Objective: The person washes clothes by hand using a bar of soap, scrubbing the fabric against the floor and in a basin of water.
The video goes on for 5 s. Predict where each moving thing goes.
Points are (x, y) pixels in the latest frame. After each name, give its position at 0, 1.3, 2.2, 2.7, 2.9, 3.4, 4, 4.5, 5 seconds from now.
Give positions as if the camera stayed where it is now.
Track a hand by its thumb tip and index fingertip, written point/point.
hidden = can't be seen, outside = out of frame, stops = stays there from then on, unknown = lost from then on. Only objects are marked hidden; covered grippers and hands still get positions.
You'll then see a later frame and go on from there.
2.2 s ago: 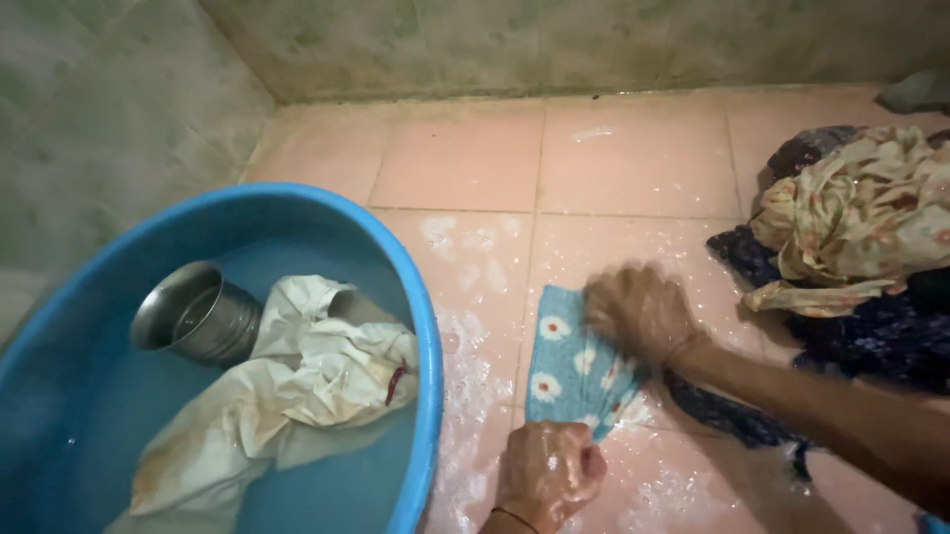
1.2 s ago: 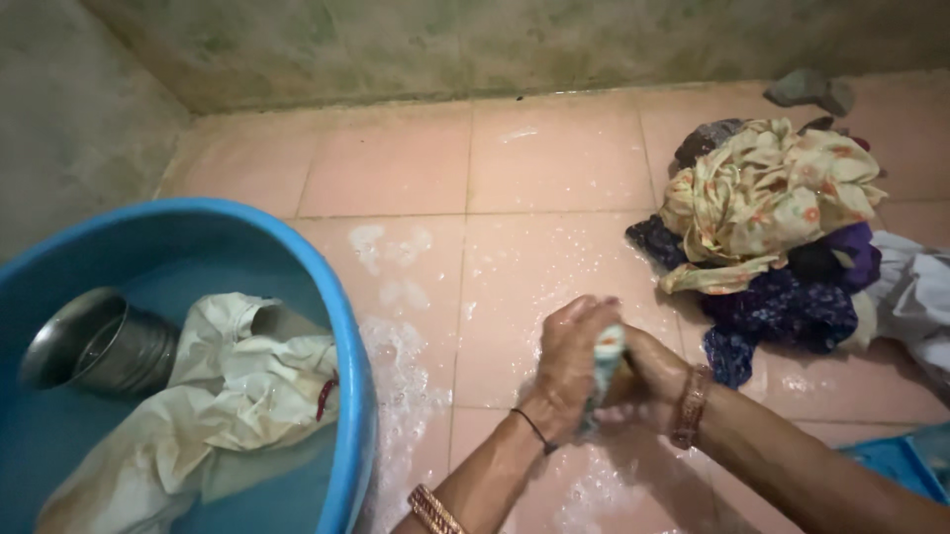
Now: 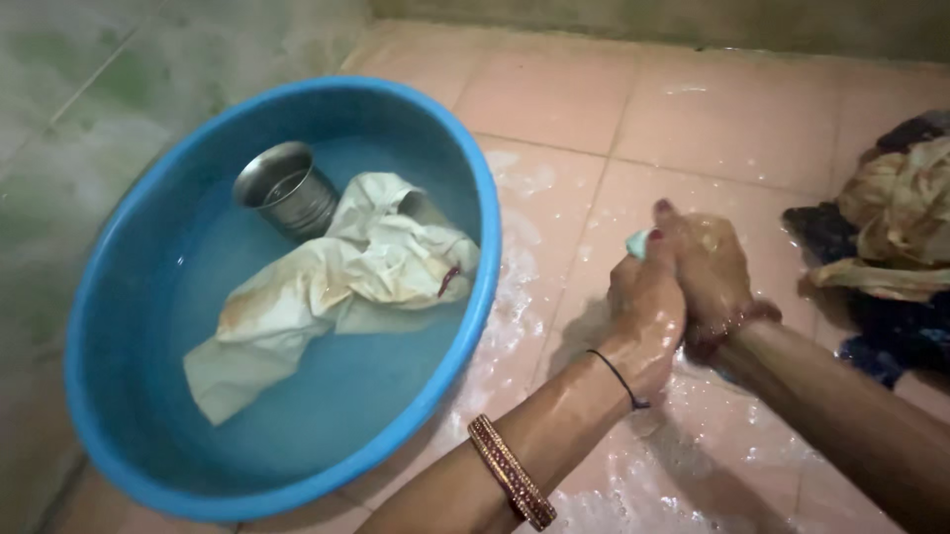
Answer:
small blue floral cloth: (640, 245) (635, 327) (667, 383) (649, 280) (493, 207) (209, 293) (155, 318) (89, 402) (92, 415)
yellow soap bar: (710, 240) (656, 288) (712, 321) (849, 405) hidden hidden hidden hidden hidden
left hand: (658, 238)/(673, 255) (598, 282)/(627, 277) (640, 329)/(654, 339) (607, 236)/(627, 252) (481, 253)/(430, 172) (190, 270)/(167, 238) (180, 323)/(131, 283) (23, 388)/(58, 340) (73, 448)/(41, 407)
right hand: (658, 201)/(647, 239) (601, 258)/(605, 293) (668, 329)/(714, 308) (647, 246)/(590, 264) (487, 173)/(447, 192) (202, 286)/(190, 289) (107, 295)/(126, 289) (24, 410)/(26, 407) (21, 397)/(51, 393)

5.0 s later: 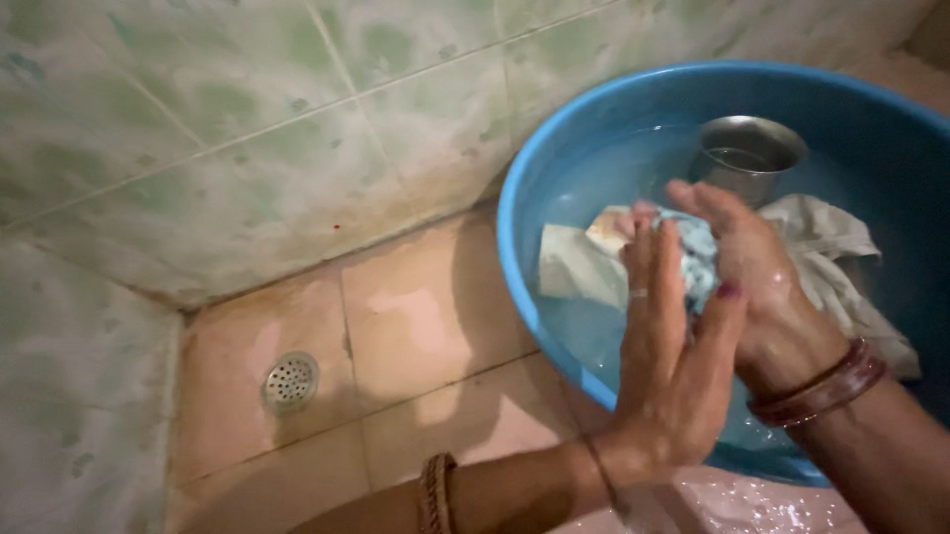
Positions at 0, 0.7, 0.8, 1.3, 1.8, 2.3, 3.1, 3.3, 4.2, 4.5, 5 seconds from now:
small blue floral cloth: (692, 255) (627, 206) (589, 238) (625, 245) (614, 250) (684, 227) (690, 275) (687, 268) (597, 261) (573, 220) (514, 244)
left hand: (706, 277)/(650, 215) (638, 225)/(580, 178) (577, 204)/(550, 175) (620, 257)/(585, 208) (649, 213)/(661, 224) (684, 264)/(663, 211) (674, 235)/(660, 238) (677, 201)/(667, 227) (556, 170)/(572, 209) (540, 204)/(577, 224) (499, 240)/(517, 247)
right hand: (670, 203)/(647, 208) (612, 192)/(584, 196) (581, 227)/(548, 214) (625, 178)/(592, 179) (683, 226)/(650, 223) (708, 180)/(663, 171) (674, 206)/(650, 214) (680, 215)/(654, 227) (607, 214)/(579, 227) (557, 199)/(543, 222) (477, 229)/(494, 250)

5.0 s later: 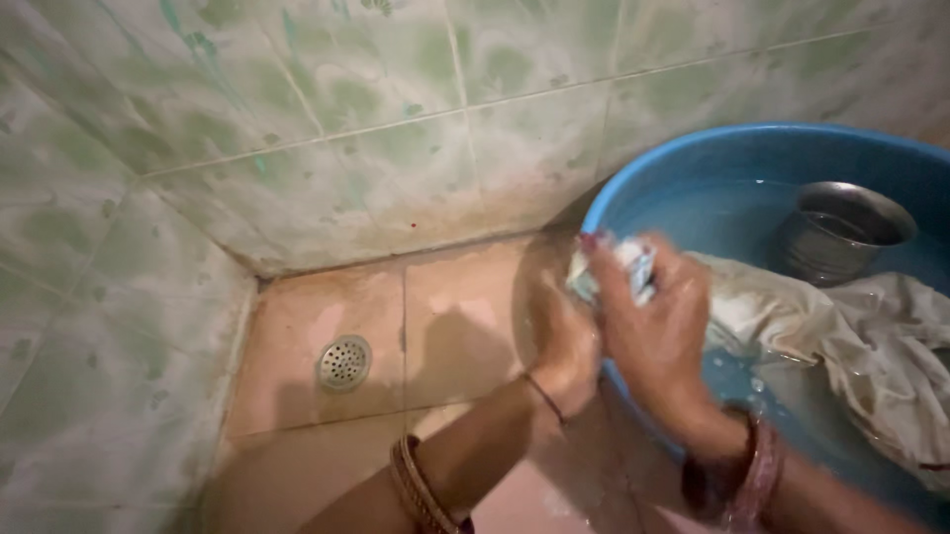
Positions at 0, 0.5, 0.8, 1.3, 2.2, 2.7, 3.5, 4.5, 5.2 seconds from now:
small blue floral cloth: (620, 270) (627, 272) (626, 262) (614, 274) (641, 252) (619, 285) (645, 257) (640, 278) (615, 277)
left hand: (601, 263)/(614, 273) (598, 237)/(620, 275) (601, 246)/(600, 249) (597, 222)/(613, 241) (632, 237)/(600, 206) (595, 230)/(590, 219) (666, 273)/(610, 212) (613, 236)/(607, 221) (637, 243)/(598, 208)
right hand: (596, 249)/(606, 272) (606, 214)/(607, 240) (615, 211)/(619, 234) (622, 203)/(583, 222) (634, 206)/(586, 212) (614, 229)/(573, 231) (630, 211)/(558, 225) (634, 251)/(600, 246) (642, 257)/(593, 249)

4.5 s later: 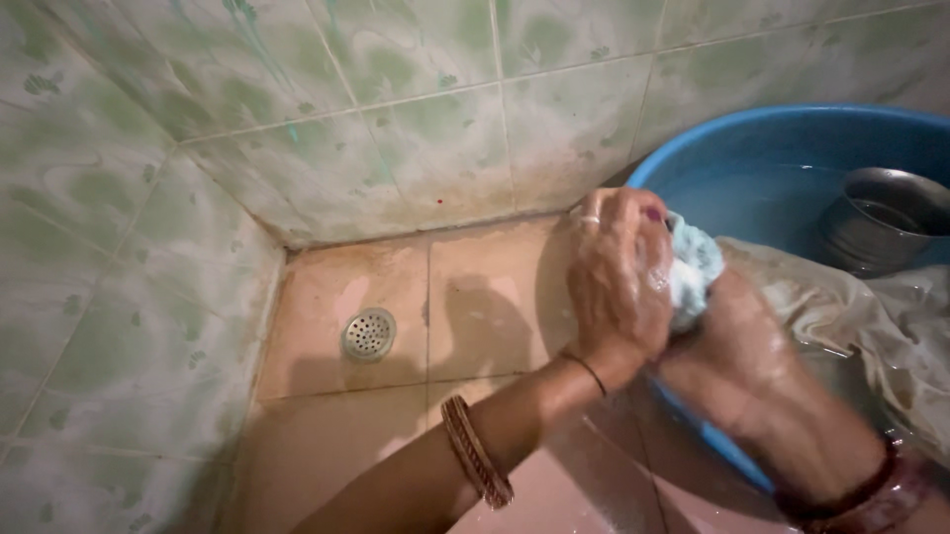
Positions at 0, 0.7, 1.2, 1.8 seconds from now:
small blue floral cloth: (689, 270) (661, 268) (704, 275) (752, 261)
left hand: (662, 224)/(654, 209) (689, 233)/(644, 194) (806, 313)/(755, 236) (742, 225)/(771, 229)
right hand: (684, 242)/(646, 235) (696, 248)/(637, 238) (754, 224)/(704, 224) (783, 275)/(754, 265)

